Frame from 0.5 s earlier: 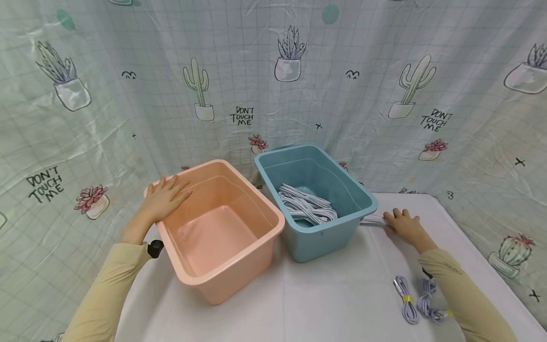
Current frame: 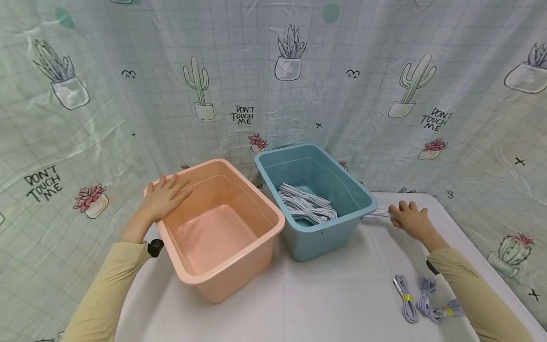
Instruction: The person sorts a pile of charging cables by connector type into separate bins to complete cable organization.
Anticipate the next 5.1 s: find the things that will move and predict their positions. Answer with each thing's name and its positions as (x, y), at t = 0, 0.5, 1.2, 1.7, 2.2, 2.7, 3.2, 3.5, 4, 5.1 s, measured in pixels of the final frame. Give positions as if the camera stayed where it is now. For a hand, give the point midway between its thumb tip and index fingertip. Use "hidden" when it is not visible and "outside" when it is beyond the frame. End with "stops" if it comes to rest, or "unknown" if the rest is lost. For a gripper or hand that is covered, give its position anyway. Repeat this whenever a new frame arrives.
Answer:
long white cable bundle: (390, 216) (400, 199) (411, 179) (400, 167) (379, 163) (357, 164) (337, 163) (330, 164) (328, 164) (306, 207)
right hand: (392, 217) (403, 204) (413, 181) (401, 170) (379, 167) (355, 166) (335, 165) (329, 164) (325, 165) (321, 164)

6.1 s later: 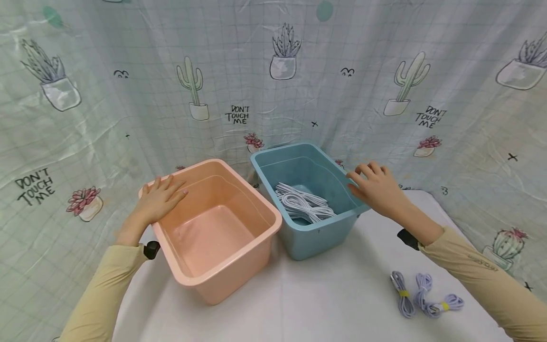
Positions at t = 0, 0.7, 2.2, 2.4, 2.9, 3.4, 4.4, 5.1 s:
purple cable with yellow tie: (403, 294) (403, 294) (403, 294) (403, 294) (404, 294) (389, 288) (386, 286) (395, 255)
right hand: (348, 183) (379, 205) (392, 291) (392, 294) (389, 288) (379, 284) (381, 289) (391, 260)

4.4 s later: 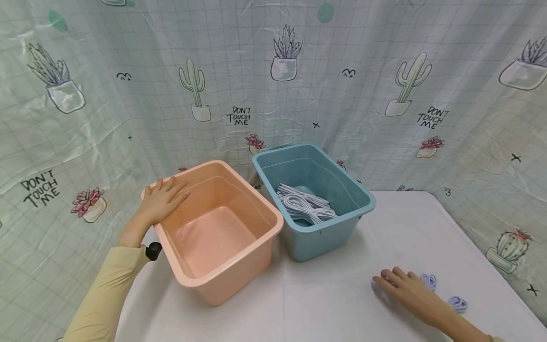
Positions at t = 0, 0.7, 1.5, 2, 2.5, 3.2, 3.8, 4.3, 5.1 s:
purple cable with yellow tie: (387, 287) (396, 256) (383, 213) (356, 199) (322, 193) (274, 184) (241, 189) (220, 195) (222, 245)
right hand: (383, 291) (393, 261) (377, 217) (350, 204) (315, 197) (268, 188) (233, 192) (210, 199) (208, 200)

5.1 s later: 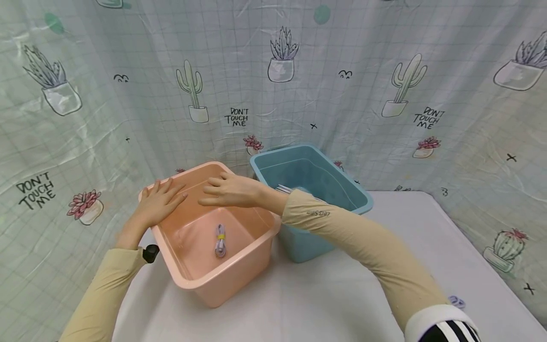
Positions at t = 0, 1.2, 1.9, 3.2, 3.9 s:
right hand: (205, 201) (279, 195) (339, 212) (415, 271) (429, 291)

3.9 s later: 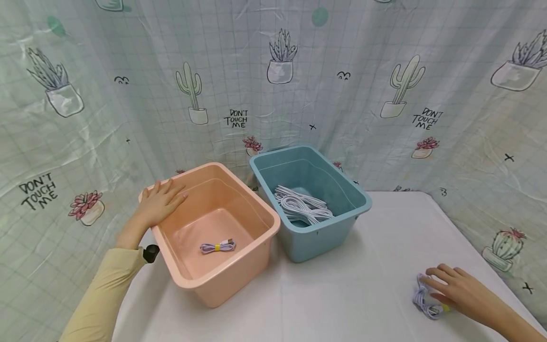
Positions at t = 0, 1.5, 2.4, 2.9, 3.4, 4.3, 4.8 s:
coiled purple cable: (421, 292) (423, 290) (406, 266) (392, 249) (373, 234) (323, 217) (291, 209)
right hand: (425, 290) (424, 295) (412, 271) (397, 251) (381, 235) (329, 217) (296, 208)

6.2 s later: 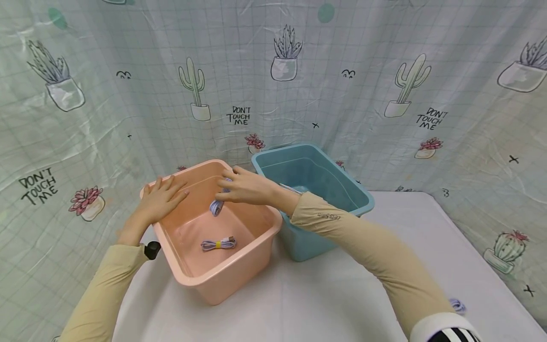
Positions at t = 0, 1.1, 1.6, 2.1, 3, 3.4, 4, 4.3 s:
coiled purple cable: (221, 199) (221, 227) stops
right hand: (221, 197) (263, 195) (313, 193) (354, 213) (421, 260) (437, 282) (443, 312) (445, 322)

